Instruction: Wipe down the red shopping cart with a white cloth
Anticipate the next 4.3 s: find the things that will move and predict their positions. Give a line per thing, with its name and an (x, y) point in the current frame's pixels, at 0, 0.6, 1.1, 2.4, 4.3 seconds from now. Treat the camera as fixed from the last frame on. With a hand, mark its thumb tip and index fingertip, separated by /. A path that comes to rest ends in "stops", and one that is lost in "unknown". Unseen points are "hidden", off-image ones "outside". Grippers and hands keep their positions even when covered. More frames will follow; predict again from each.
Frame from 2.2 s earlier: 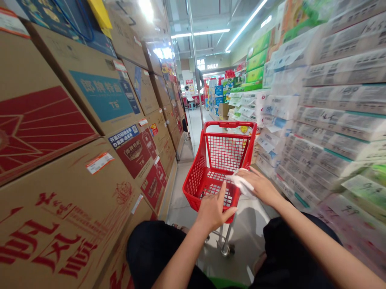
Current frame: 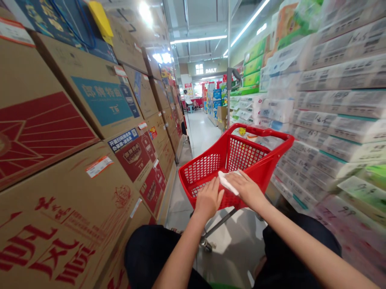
red shopping cart: (232, 172) (232, 172) (231, 173) (231, 171) (239, 175)
white cloth: (229, 182) (246, 169) (265, 158) (259, 164) (373, 135)
left hand: (223, 192)/(221, 178) (220, 195)/(218, 180) (216, 191)/(214, 181) (225, 196)/(226, 177) (240, 191)/(242, 172)
right hand: (235, 187)/(224, 178) (252, 176)/(242, 166) (271, 167)/(259, 156) (264, 169)/(253, 160) (372, 145)/(369, 116)

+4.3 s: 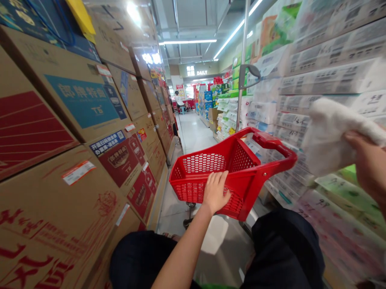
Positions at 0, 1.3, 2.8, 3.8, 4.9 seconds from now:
white cloth: (335, 135) (275, 166) (242, 175) (237, 182) (231, 182)
left hand: (228, 191)/(229, 172) (244, 193)/(246, 170) (217, 195)/(219, 179) (217, 197)/(220, 180) (219, 198)/(220, 179)
right hand: (334, 143)/(332, 119) (274, 161)/(276, 162) (242, 174)/(237, 168) (242, 179)/(232, 170) (233, 182)/(225, 172)

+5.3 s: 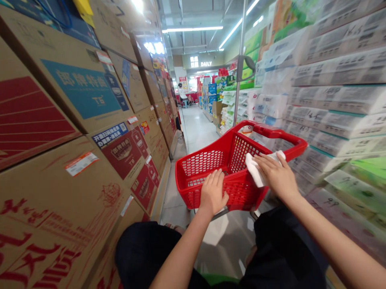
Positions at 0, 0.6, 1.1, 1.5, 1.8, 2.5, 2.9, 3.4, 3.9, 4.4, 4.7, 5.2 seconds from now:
white cloth: (258, 169) (254, 168) (247, 169) (235, 175) (240, 172) (251, 168) (262, 168) (246, 184) (244, 186) (251, 184) (247, 190) (242, 191)
left hand: (225, 193)/(225, 174) (212, 192)/(215, 175) (205, 192)/(209, 175) (210, 194)/(213, 175) (220, 197)/(222, 177) (223, 205)/(229, 184) (222, 209)/(229, 188) (228, 205)/(229, 187) (230, 207)/(229, 191) (232, 208)/(232, 192) (232, 209)/(232, 193) (235, 205)/(233, 189)
right hand: (259, 169)/(252, 158) (256, 169)/(248, 159) (248, 168)/(241, 159) (236, 172)/(230, 164) (239, 172)/(237, 164) (244, 169)/(246, 171) (253, 162)/(257, 166) (243, 180)/(244, 181) (240, 185)/(241, 187) (247, 181)/(248, 185) (245, 186)/(242, 187) (238, 187)/(236, 189)

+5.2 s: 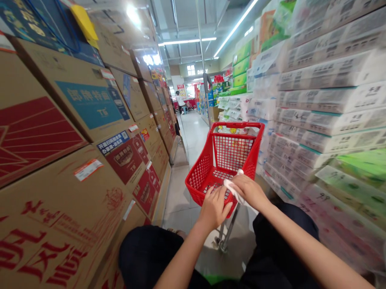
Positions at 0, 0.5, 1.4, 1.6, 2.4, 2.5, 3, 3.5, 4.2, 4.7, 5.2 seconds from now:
white cloth: (235, 189) (240, 189) (241, 194) (246, 193) (232, 199) (232, 196) (235, 195) (232, 193) (220, 175) (234, 197) (242, 199)
left hand: (230, 203)/(227, 188) (219, 194)/(219, 182) (219, 198)/(219, 181) (222, 199)/(222, 181) (225, 195)/(227, 183) (223, 192)/(227, 183) (221, 187)/(223, 176) (223, 191)/(222, 188) (216, 185)/(221, 172) (234, 197)/(237, 191) (244, 198)/(246, 189)
right hand: (231, 186)/(230, 188) (229, 191)/(228, 192) (239, 194)/(235, 191) (243, 194)/(241, 193) (237, 194)/(236, 180) (237, 194)/(238, 178) (240, 186)/(241, 168) (242, 185)/(237, 176) (243, 187)/(238, 182) (244, 203)/(244, 196) (247, 201)/(245, 196)

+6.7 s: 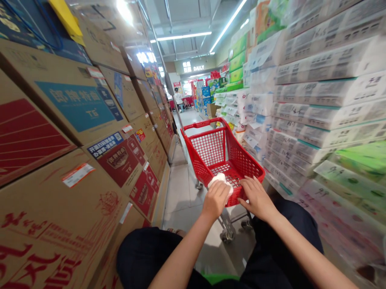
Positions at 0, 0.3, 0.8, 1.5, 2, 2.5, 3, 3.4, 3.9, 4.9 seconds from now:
red shopping cart: (221, 165) (217, 165) (214, 165) (215, 166) (219, 168) (216, 168) (215, 167) (214, 168) (217, 168) (221, 172)
white cloth: (221, 183) (225, 185) (229, 179) (239, 179) (221, 172) (206, 165) (217, 166) (221, 167) (211, 164) (190, 160)
left hand: (231, 195)/(233, 188) (229, 194)/(232, 185) (237, 195)/(239, 183) (246, 194)/(253, 183) (230, 181)/(233, 172) (207, 175)/(215, 165) (218, 178)/(226, 168) (223, 182)/(232, 172) (215, 178)/(222, 169) (202, 171)/(204, 162)
right hand: (239, 198)/(235, 184) (235, 203)/(233, 183) (237, 195)/(237, 187) (250, 194)/(248, 185) (251, 193)/(249, 180) (250, 192)/(247, 180) (240, 188)/(237, 172) (240, 187)/(239, 172) (231, 185)/(230, 170) (233, 189)/(229, 172)

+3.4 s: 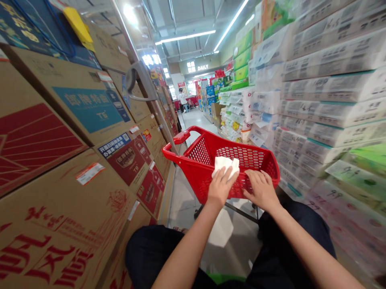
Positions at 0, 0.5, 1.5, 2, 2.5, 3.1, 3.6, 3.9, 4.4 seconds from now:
red shopping cart: (219, 168) (222, 168) (226, 172) (226, 172) (224, 169) (225, 170) (219, 168) (215, 167) (214, 169)
white cloth: (226, 167) (216, 164) (195, 160) (203, 161) (202, 161) (212, 166) (224, 173) (209, 168) (221, 178)
left hand: (228, 181)/(237, 172) (220, 178)/(227, 169) (206, 171)/(208, 162) (209, 173)/(213, 162) (204, 173)/(210, 161) (213, 173)/(220, 164) (220, 179)/(229, 170) (212, 177)/(219, 166) (218, 181)/(225, 172)
right hand: (245, 188)/(244, 172) (236, 185)/(236, 170) (238, 189)/(235, 172) (237, 190)/(233, 171) (243, 190)/(238, 171) (260, 192)/(257, 173) (249, 198)/(244, 177) (244, 197)/(240, 177) (245, 206)/(240, 183)

